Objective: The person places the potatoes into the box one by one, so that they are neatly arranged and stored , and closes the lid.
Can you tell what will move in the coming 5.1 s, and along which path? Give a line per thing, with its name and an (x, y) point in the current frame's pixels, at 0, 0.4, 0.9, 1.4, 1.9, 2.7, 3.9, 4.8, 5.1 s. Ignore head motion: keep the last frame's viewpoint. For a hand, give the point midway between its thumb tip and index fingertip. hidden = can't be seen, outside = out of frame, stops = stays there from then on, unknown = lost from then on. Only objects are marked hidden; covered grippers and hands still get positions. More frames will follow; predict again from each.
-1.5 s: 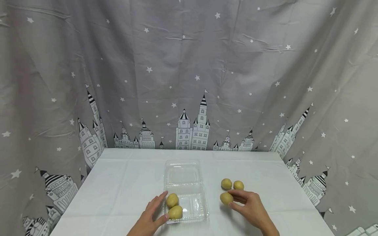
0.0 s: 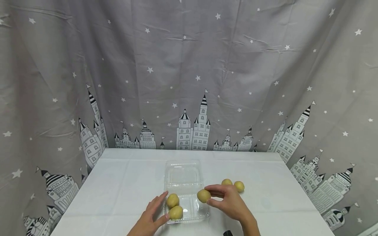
yellow potato: (204, 195) (197, 200) (193, 202) (192, 204) (191, 205) (188, 211) stops
right hand: (198, 195) (192, 198) (188, 200) (186, 202) (185, 204) (182, 210) (184, 205) (215, 196) (227, 195)

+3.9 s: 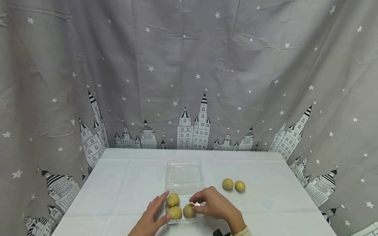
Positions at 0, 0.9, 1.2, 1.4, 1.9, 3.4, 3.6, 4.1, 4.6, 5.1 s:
right hand: (184, 206) (215, 196) (228, 195) (235, 194) (244, 191) (239, 185) stops

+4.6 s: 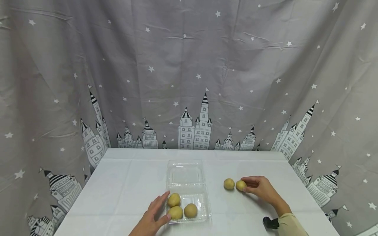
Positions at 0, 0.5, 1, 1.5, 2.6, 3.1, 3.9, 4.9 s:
yellow potato: (241, 186) (244, 186) (247, 187) (242, 187) (224, 189) (215, 188) (202, 192) (193, 196)
right hand: (234, 183) (237, 184) (239, 185) (234, 185) (217, 187) (209, 187) (195, 190) (185, 194)

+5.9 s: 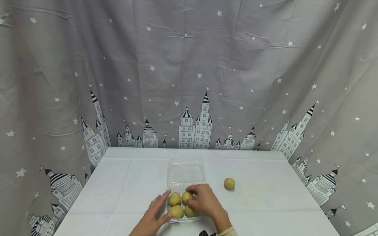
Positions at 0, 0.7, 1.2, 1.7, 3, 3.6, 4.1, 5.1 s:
right hand: (179, 196) (178, 197) (180, 194) (185, 190) (212, 186) (228, 184) (235, 183) (233, 182)

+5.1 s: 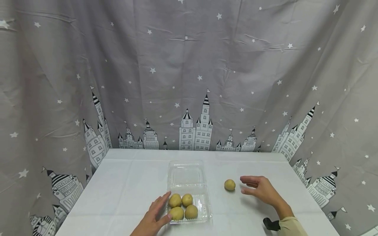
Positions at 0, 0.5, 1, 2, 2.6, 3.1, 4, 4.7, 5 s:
yellow potato: (230, 185) (230, 185) (230, 185) (229, 185) (227, 183) (222, 184) (221, 186) (214, 186) (207, 191)
right hand: (233, 183) (229, 183) (225, 184) (222, 183) (220, 181) (214, 183) (213, 185) (207, 185) (199, 189)

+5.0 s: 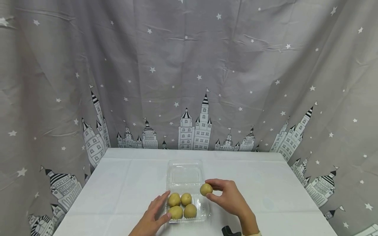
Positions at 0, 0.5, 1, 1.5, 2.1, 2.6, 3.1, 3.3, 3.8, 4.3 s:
yellow potato: (206, 189) (200, 193) (199, 196) (199, 198) stops
right hand: (198, 188) (192, 191) (191, 195) (192, 199) (193, 202) (191, 202) (188, 195) (189, 193) (194, 188) (201, 178)

